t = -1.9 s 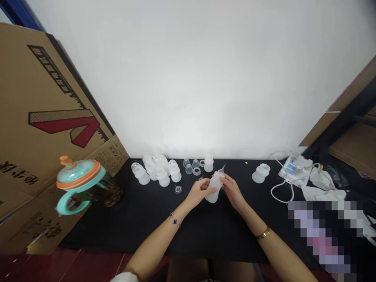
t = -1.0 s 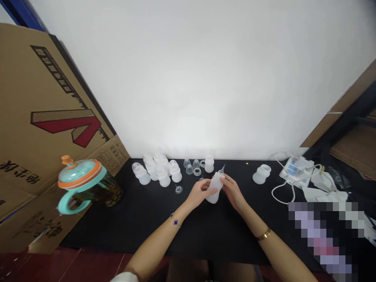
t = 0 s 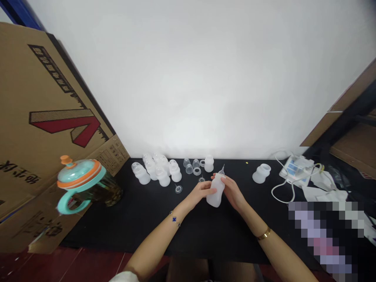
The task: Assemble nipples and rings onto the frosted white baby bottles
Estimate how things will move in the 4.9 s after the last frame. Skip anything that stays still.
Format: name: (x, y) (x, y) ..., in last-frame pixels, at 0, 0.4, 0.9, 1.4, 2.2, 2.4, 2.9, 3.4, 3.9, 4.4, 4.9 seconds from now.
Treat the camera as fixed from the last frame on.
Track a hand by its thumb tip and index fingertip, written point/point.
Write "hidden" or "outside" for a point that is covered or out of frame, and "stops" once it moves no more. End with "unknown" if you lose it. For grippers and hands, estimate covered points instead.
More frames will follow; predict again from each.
frosted white baby bottle with nipple: (216, 190) (216, 189) (215, 189) (215, 189) (215, 189) (215, 189) (215, 188) (215, 187) (211, 181) (209, 179) (215, 174)
left hand: (218, 189)/(220, 188) (219, 191)/(219, 186) (218, 189)/(220, 186) (219, 190)/(220, 186) (219, 191)/(221, 186) (219, 192)/(220, 187) (219, 193)/(220, 187) (218, 191)/(219, 187) (210, 179)/(214, 177) (211, 180)/(210, 175) (200, 176)/(201, 169)
right hand: (221, 177)/(215, 175) (220, 177)/(215, 175) (221, 176)/(214, 175) (220, 177)/(215, 175) (219, 177)/(214, 175) (219, 178)/(214, 175) (218, 180)/(214, 174) (217, 178)/(214, 174) (216, 179)/(213, 174) (211, 186)/(209, 177) (215, 180)/(214, 173)

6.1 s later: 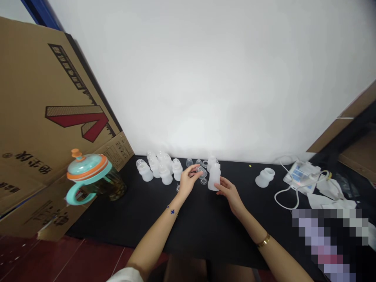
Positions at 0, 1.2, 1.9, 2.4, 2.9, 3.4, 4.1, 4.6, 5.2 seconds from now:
left hand: (202, 172)/(200, 165) (194, 166)/(195, 166) (192, 165)/(194, 166) (197, 168)/(196, 165) (198, 169)/(197, 165) (198, 169)/(199, 165) (201, 169)/(198, 162) (209, 178)/(195, 160) (210, 179)/(196, 161)
right hand: (215, 183)/(214, 177) (223, 179)/(222, 177) (225, 177)/(222, 178) (224, 177)/(222, 177) (223, 178)/(221, 177) (223, 177)/(221, 177) (217, 183)/(219, 178) (211, 190)/(215, 179) (209, 193)/(213, 179)

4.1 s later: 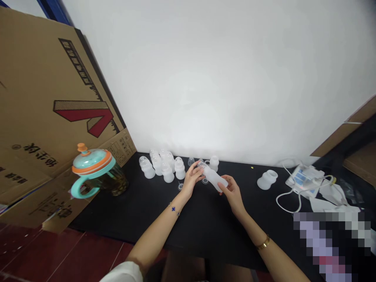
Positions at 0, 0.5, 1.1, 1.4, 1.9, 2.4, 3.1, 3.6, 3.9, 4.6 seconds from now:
left hand: (203, 169)/(201, 161) (211, 177)/(197, 159) (212, 178)/(199, 160) (212, 178)/(199, 161) (212, 178)/(200, 161) (213, 181)/(199, 161) stops
right hand: (219, 183)/(221, 178) (212, 189)/(217, 179) (210, 192)/(215, 179) (210, 192)/(214, 179) (210, 192)/(215, 179) (211, 192)/(214, 179) (210, 192)/(213, 178) (210, 193)/(214, 179) (210, 193)/(214, 179) (209, 195)/(212, 182)

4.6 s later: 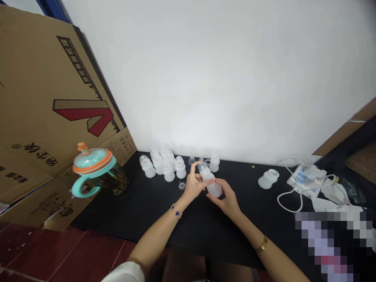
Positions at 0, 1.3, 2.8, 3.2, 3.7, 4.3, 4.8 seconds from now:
frosted white baby bottle with nipple: (211, 183) (196, 165) (187, 163) stops
clear dome bottle cap: (202, 167) (195, 158) (186, 157) stops
left hand: (213, 180)/(201, 162) (199, 170)/(194, 155) (201, 168)/(199, 163) (198, 166)/(195, 162) (209, 180)/(208, 186) (212, 186)/(210, 187) (201, 179)/(208, 169)
right hand: (209, 194)/(213, 181) (214, 189)/(215, 177) (214, 188)/(212, 181) (214, 188)/(212, 181) (214, 189)/(211, 186) stops

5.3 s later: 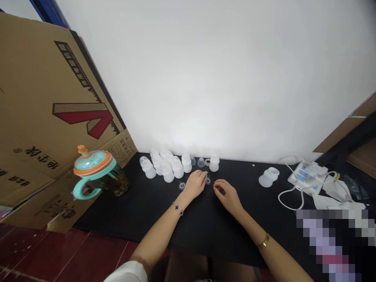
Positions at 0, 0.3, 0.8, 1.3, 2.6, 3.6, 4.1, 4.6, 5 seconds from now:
translucent screw ring: (205, 174) (207, 176) (210, 179) (208, 175) (209, 177) (208, 177) (210, 177) (212, 179) (213, 180)
clear silicone nipple: (207, 180) (209, 181) (215, 180) (219, 180) (216, 179) (217, 180) (212, 184) (213, 181) (214, 181)
left hand: (205, 179)/(209, 174) (207, 180)/(211, 178) (213, 182)/(216, 179) (212, 177)/(210, 172) (206, 173)/(209, 171) (205, 173)/(209, 171) (207, 174)/(211, 171) (210, 176)/(214, 173) (211, 177)/(214, 173)
right hand: (216, 187)/(213, 188) (216, 187)/(212, 185) (218, 182)/(217, 180) (222, 179)/(221, 178) (220, 181)/(220, 181) (221, 180)/(221, 180) (216, 184)/(216, 185) (217, 183)/(216, 182) (217, 182)/(218, 183)

